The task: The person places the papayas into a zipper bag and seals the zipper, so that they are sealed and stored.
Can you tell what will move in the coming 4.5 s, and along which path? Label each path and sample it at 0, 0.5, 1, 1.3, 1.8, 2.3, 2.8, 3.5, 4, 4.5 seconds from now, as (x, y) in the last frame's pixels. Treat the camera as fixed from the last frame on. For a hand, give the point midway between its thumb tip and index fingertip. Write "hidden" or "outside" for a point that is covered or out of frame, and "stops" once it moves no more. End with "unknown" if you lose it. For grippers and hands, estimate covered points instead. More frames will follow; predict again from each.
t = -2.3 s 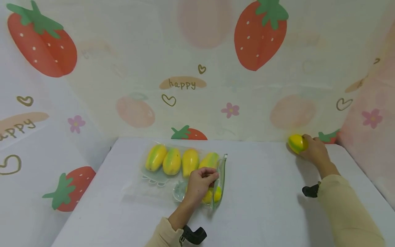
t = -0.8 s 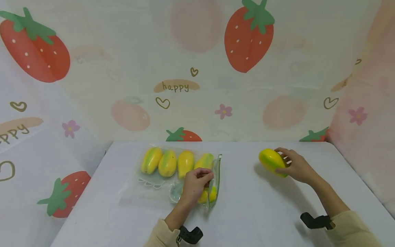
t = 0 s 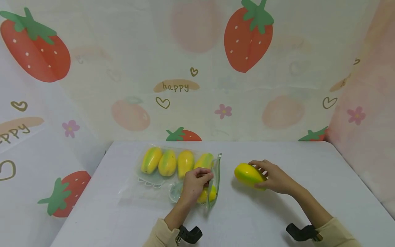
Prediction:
yellow-green papaya: (249, 176) (234, 189) (223, 193) (218, 192) (214, 194) (208, 194) (202, 195) (189, 194) stops
right hand: (245, 172) (230, 184) (217, 187) (214, 186) (213, 187) (214, 187) (211, 187) (210, 185) (217, 176) (221, 164)

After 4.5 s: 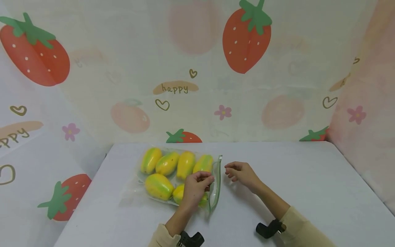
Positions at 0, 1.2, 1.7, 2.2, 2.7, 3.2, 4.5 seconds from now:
left hand: (209, 171) (214, 179) (215, 191) (219, 189) (213, 157) (212, 138) (213, 144)
right hand: (222, 165) (214, 156) (213, 153) (214, 152) (213, 150) (213, 150) (212, 156)

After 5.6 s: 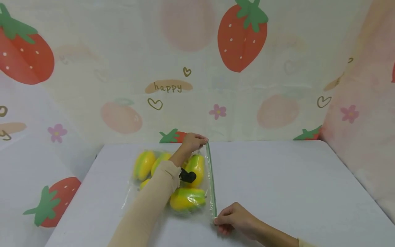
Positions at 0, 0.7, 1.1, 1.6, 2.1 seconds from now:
right hand: (212, 217) (215, 217) (217, 217) (217, 216) (218, 206)

